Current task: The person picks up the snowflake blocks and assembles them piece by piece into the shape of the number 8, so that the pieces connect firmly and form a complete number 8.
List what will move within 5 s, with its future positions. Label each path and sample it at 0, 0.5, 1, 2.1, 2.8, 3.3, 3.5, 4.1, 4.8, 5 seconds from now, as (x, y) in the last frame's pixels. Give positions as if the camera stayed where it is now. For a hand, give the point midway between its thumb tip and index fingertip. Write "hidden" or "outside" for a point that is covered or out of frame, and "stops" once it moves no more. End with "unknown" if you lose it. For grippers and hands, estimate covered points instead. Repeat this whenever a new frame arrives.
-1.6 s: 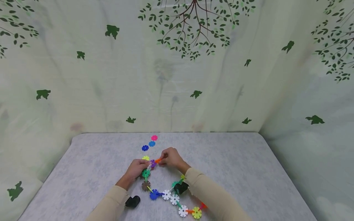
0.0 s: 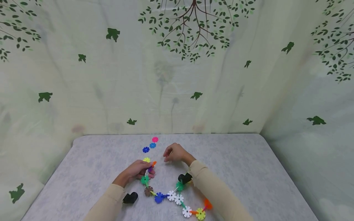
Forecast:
multicolored snowflake block chain: (176, 196) (183, 184) (180, 187) (181, 187) (178, 188) (174, 192) (169, 192) (168, 193) (180, 187) (183, 184)
orange snowflake block: (154, 164) (150, 167) (151, 169) (153, 168) (153, 169) (153, 168) (153, 169) (153, 171) stops
yellow snowflake block: (147, 160) (147, 160) (147, 160) (159, 165) (158, 162) (156, 162) (155, 164) stops
right hand: (159, 159) (153, 152) (143, 161) (153, 161) (153, 161) (152, 160) (151, 162) (149, 163) (151, 159) (152, 150)

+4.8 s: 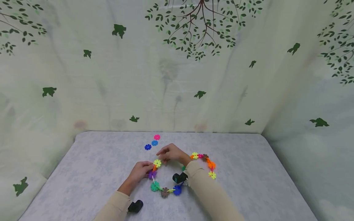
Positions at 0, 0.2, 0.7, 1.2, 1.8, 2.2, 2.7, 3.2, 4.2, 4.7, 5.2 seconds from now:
multicolored snowflake block chain: (182, 185) (184, 182) (180, 187) (182, 185) (185, 179) (184, 180) (183, 181) (184, 180) (189, 171) (187, 188) (188, 187)
orange snowflake block: (155, 169) (155, 169) (154, 170) (154, 170) (154, 169) (154, 170) (154, 171) (154, 172) (157, 180) stops
yellow snowflake block: (158, 163) (157, 164) (157, 164) (157, 164) (157, 164) (157, 164) (156, 165) (157, 167) (158, 174) stops
light blue snowflake block: (155, 143) (155, 143) (155, 144) (158, 150) (163, 161) (162, 161) (161, 162) (161, 164) (162, 168) stops
pink snowflake block: (157, 137) (157, 137) (157, 137) (157, 137) (157, 137) (157, 137) (157, 137) (157, 137) (157, 137) (158, 138) (163, 144)
left hand: (149, 166) (149, 166) (150, 165) (150, 165) (150, 165) (150, 165) (150, 165) (152, 164) (159, 169) stops
right hand: (153, 156) (154, 147) (150, 145) (154, 150) (161, 160) (159, 162) (158, 163) (158, 163) (160, 142) (152, 140) (157, 145)

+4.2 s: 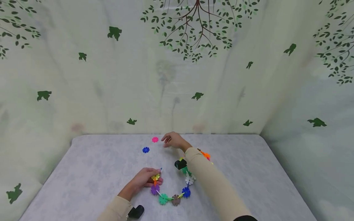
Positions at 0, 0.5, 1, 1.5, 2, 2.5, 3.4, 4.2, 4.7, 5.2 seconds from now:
multicolored snowflake block chain: (187, 174) (186, 191) (186, 189) (187, 172) (188, 187) (186, 187) (187, 187) (187, 169) (189, 191) (188, 191)
pink snowflake block: (155, 139) (155, 141) (161, 146) (165, 158) (166, 166) (163, 167) (163, 167) (163, 169) stops
right hand: (158, 144) (150, 142) (155, 148) (160, 157) (161, 163) (159, 165) (158, 165) (160, 155) (142, 150) (148, 153)

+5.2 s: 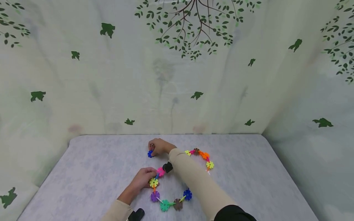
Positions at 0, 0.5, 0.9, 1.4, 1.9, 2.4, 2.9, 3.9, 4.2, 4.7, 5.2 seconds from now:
multicolored snowflake block chain: (188, 193) (186, 171) (190, 180) (190, 186) (191, 186) (190, 187) (189, 187) (189, 188) (189, 186) (187, 174) (188, 174)
dark blue snowflake block: (150, 153) (166, 158) (171, 165) (169, 169) stops
right hand: (146, 154) (162, 157) (166, 165) (166, 169) (166, 169) (165, 168) (163, 168) (162, 169) (166, 167) (181, 167) (182, 170)

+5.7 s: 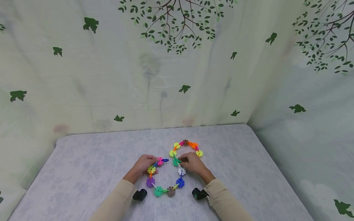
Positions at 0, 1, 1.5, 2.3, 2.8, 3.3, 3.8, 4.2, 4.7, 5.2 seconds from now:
multicolored snowflake block chain: (179, 166) (179, 165) (179, 165) (178, 164) (175, 164) (172, 164) stops
orange snowflake block: (151, 176) (154, 172) (154, 171) (154, 172) (156, 179) (157, 183) stops
yellow snowflake block: (152, 170) (156, 166) (157, 166) (157, 167) (156, 173) (156, 177) stops
light blue snowflake block: (155, 165) (161, 163) (161, 162) (162, 164) (160, 168) (159, 172) stops
left hand: (154, 161) (159, 159) (159, 159) (161, 159) (158, 165) (156, 168) (156, 168) (155, 168) (153, 169) (148, 170)

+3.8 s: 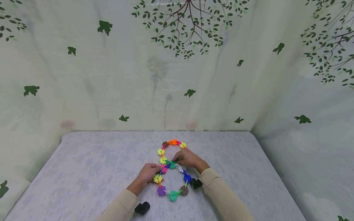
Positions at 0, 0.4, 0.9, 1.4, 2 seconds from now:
left hand: (158, 169) (157, 169) (156, 170) (151, 171) (150, 171)

